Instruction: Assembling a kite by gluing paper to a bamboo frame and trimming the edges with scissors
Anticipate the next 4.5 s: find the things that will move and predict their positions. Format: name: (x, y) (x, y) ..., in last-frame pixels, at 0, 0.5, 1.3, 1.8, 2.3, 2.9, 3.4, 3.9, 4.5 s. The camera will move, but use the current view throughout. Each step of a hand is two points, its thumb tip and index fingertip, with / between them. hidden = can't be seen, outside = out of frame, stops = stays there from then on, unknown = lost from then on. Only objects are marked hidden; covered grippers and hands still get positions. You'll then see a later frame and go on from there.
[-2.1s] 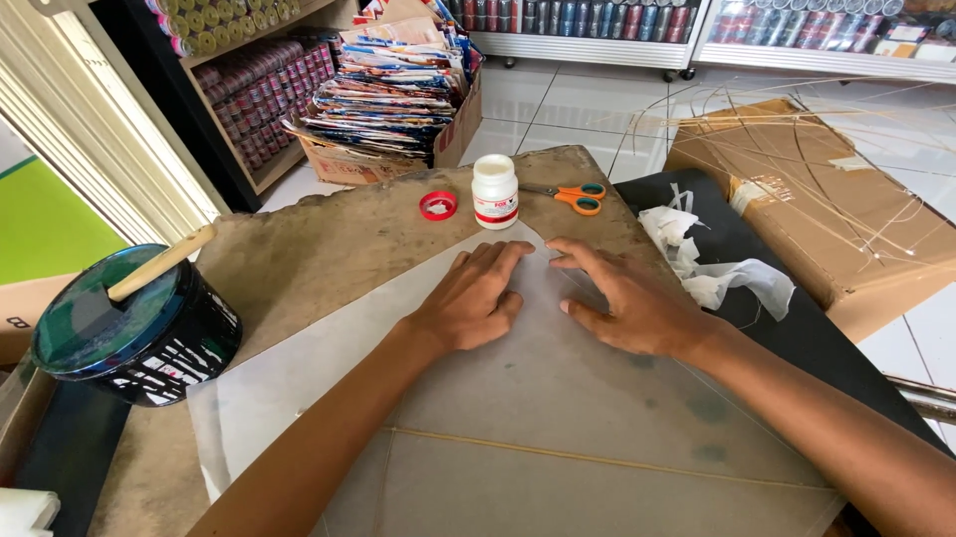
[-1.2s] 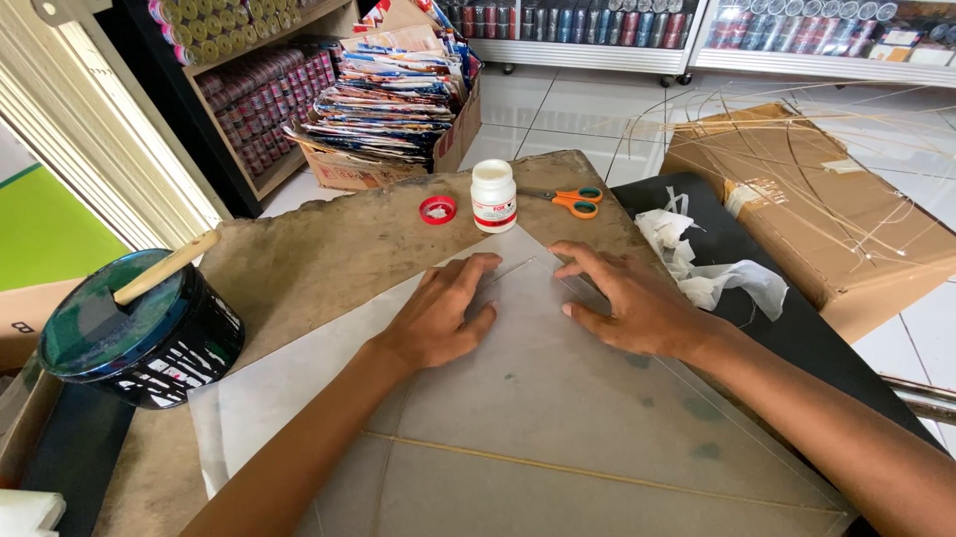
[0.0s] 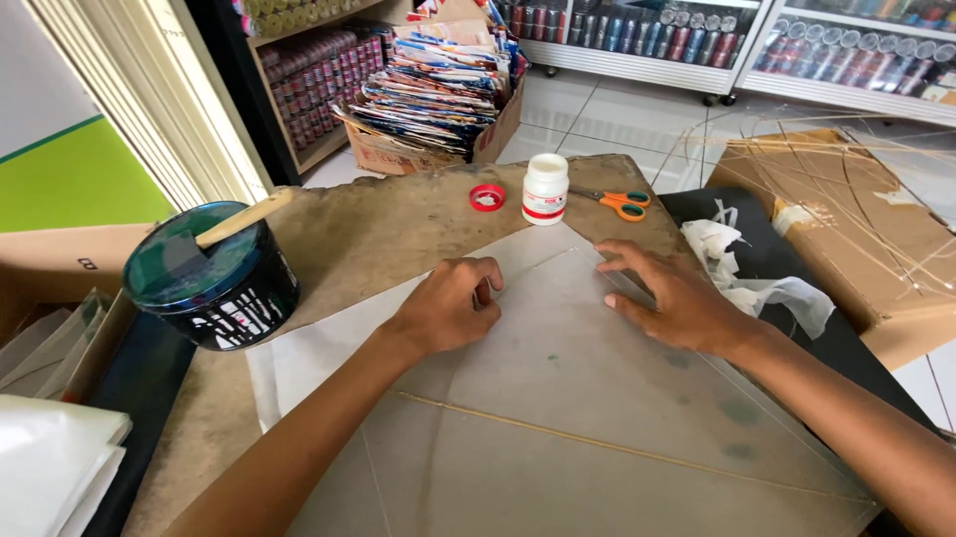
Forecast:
translucent white kite paper: (553, 410) (553, 415) (544, 412) (529, 405) (540, 397) stops
bamboo kite frame: (572, 437) (567, 446) (557, 435) (529, 434) (536, 408) (538, 395) (541, 388) (543, 388) (549, 392)
left hand: (485, 308)/(495, 296) (485, 327)/(491, 305) (474, 322)/(484, 302) (509, 312)/(525, 289) (520, 287)/(536, 266) (519, 274)/(535, 253) (524, 269)/(540, 247) (519, 276)/(532, 252) (461, 315)/(465, 294)
right hand: (616, 295)/(596, 242) (611, 306)/(592, 253) (605, 296)/(591, 244) (628, 287)/(608, 236) (646, 277)/(625, 228) (634, 283)/(620, 235) (632, 288)/(614, 242) (625, 293)/(608, 247) (577, 364)/(574, 288)

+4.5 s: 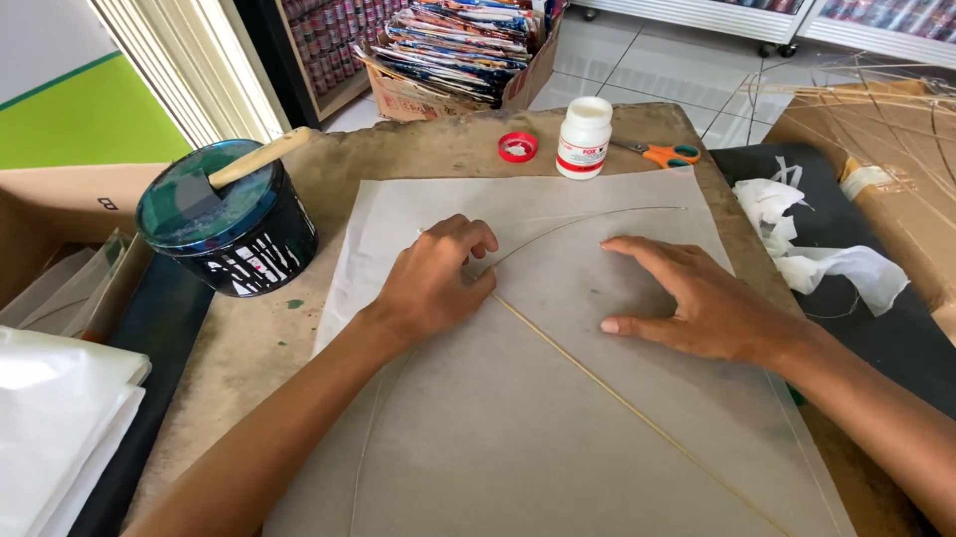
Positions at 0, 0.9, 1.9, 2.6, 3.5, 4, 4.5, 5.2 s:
translucent white kite paper: (553, 361) (547, 354) (535, 334) (532, 321) (533, 322) (535, 323) (537, 322) (544, 325)
bamboo kite frame: (575, 359) (557, 347) (543, 346) stops
left hand: (485, 274)/(490, 252) (469, 284)/(452, 240) (464, 315)/(456, 241) (462, 324)/(458, 253) (462, 331)/(458, 253) stops
right hand: (609, 332)/(610, 250) (601, 334)/(591, 261) (590, 361)/(566, 289) (610, 321)/(590, 261) (643, 276)/(636, 211) (644, 283)/(645, 212) (646, 280)/(645, 208) (650, 273)/(651, 200)

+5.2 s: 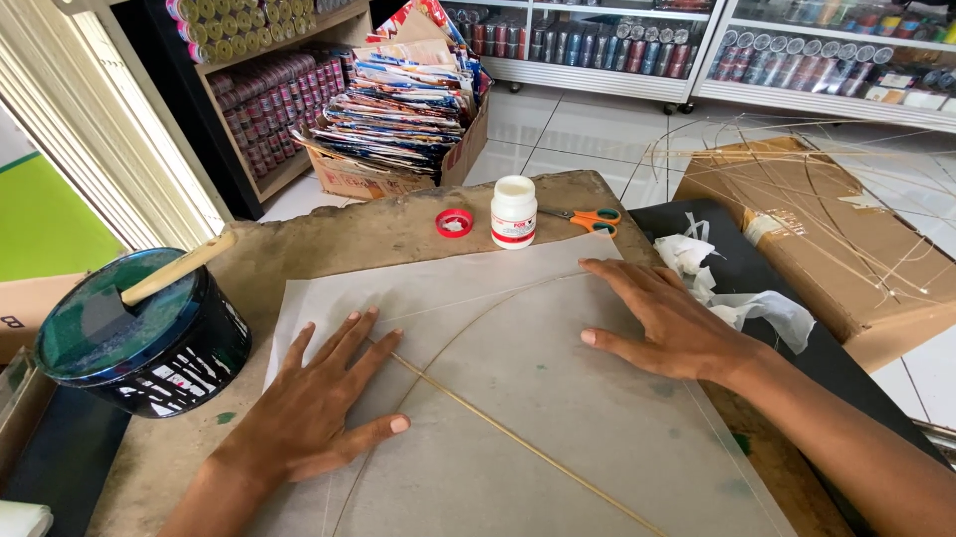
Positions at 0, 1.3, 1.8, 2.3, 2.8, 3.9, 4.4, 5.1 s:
orange-handled scissors: (587, 219) (587, 219) (587, 219) (581, 217) (586, 217) (630, 261) (661, 289) (619, 305)
left hand: (407, 422)/(400, 335) (399, 409)/(378, 304) (387, 373)/(374, 342) (441, 399)/(431, 373) (577, 268)/(580, 256) (641, 373)/(641, 320) (606, 404)/(604, 354) (522, 252)/(497, 223)
right hand: (588, 335)/(579, 263) (589, 333)/(582, 262) (608, 287)/(616, 275) (597, 229)/(597, 218) (600, 226)/(593, 213) (644, 287)/(633, 269) (668, 314)/(658, 291) (635, 337)/(622, 304)

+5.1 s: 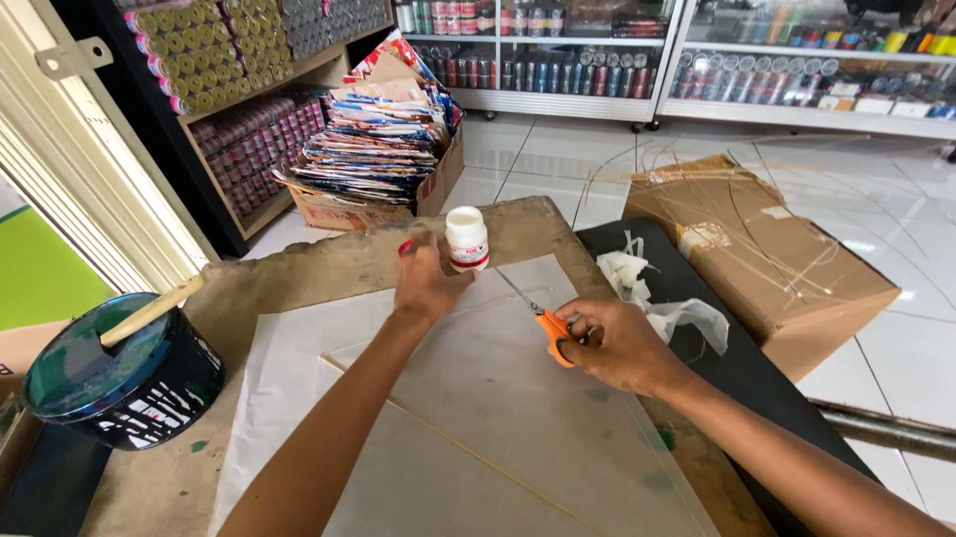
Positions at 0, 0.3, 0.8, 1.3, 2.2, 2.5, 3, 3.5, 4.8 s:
orange-handled scissors: (547, 322) (509, 236) (486, 207) (494, 210) (524, 276) (539, 275) (531, 290) (527, 292) (559, 276)
white glue jar with red label: (468, 239) (464, 237) (464, 216) stops
left hand: (470, 278)/(446, 252) (477, 265)/(449, 235) (474, 240)/(447, 217) (425, 260)/(409, 210) (416, 294)/(418, 288) (422, 293)/(420, 281) (426, 295)/(418, 289) (421, 287)/(419, 272) (415, 279)/(411, 282)
right hand: (565, 351)/(556, 321) (500, 260)/(513, 229) (479, 227)/(493, 196) (487, 234)/(499, 204) (524, 307)/(525, 275) (537, 306)/(540, 272) (534, 320)/(528, 289) (541, 320)/(530, 289) (569, 299)/(568, 268)

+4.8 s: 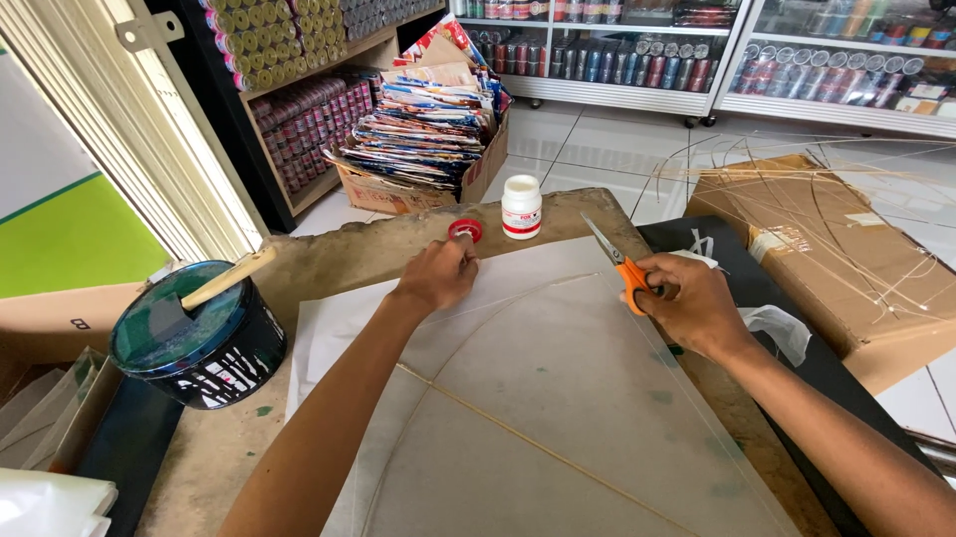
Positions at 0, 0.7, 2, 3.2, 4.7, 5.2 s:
translucent white kite paper: (508, 406) (513, 425) (499, 422) (484, 401) stops
bamboo kite frame: (503, 427) (512, 436) (486, 444) (494, 420) (504, 410) (502, 412)
orange-handled scissors: (627, 272) (623, 273) (490, 271) (574, 236) (590, 260) (597, 259)
left hand: (472, 265)/(468, 267) (409, 289)/(400, 295) (405, 268)/(405, 267) (486, 273)/(488, 269) (562, 276)/(560, 282) (567, 273)/(563, 278)
right hand: (635, 296)/(634, 263) (630, 301)/(629, 267) (495, 294)/(491, 261) (582, 262)/(577, 230) (604, 277)/(596, 248) (608, 279)/(605, 247)

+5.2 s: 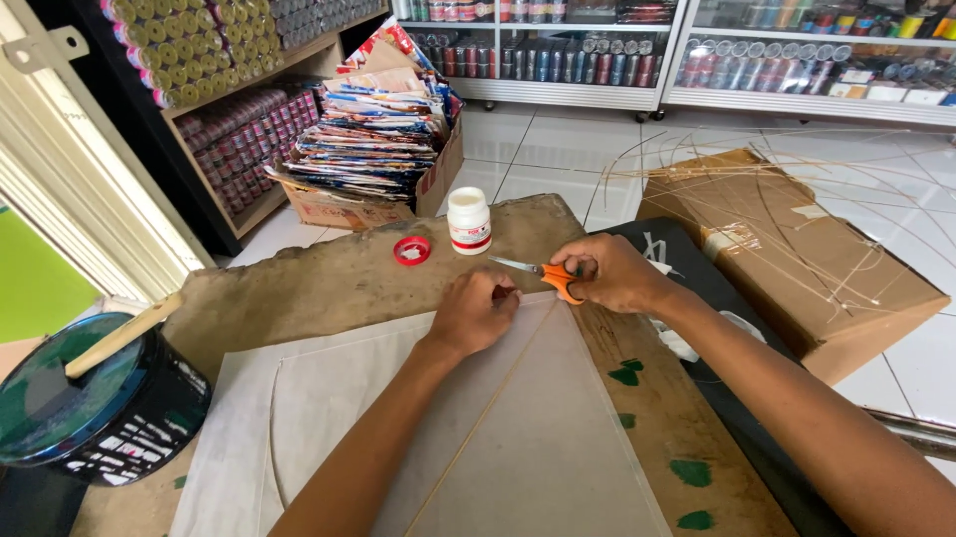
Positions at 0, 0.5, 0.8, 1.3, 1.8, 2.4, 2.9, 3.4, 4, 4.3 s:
translucent white kite paper: (433, 440) (435, 466) (433, 464) (429, 455) (430, 450) (427, 454) (421, 444) (420, 438) (420, 432) (416, 431)
bamboo kite frame: (459, 452) (436, 489) (440, 487) (445, 478) (450, 470) (445, 475) (448, 463) (454, 457) (454, 452) (459, 449)
orange-handled scissors: (550, 274) (547, 274) (547, 272) (549, 276) (551, 273) (551, 275) (582, 267) (593, 283) (609, 275) (616, 274)
left hand: (517, 293)/(515, 298) (516, 301)/(513, 305) (517, 299)/(516, 304) (518, 293)/(519, 301) (519, 297)/(522, 295) (518, 297)/(521, 299) (520, 298)/(520, 299) (526, 305)/(524, 298) (529, 296)/(534, 288) (534, 295)/(537, 289)
right hand: (563, 295)/(558, 260) (563, 295)/(552, 261) (564, 293)/(555, 259) (566, 293)/(555, 261) (567, 293)/(555, 262) (567, 295)/(554, 263) (599, 296)/(579, 267) (605, 308)/(585, 289) (621, 303)/(598, 277) (632, 299)/(603, 273)

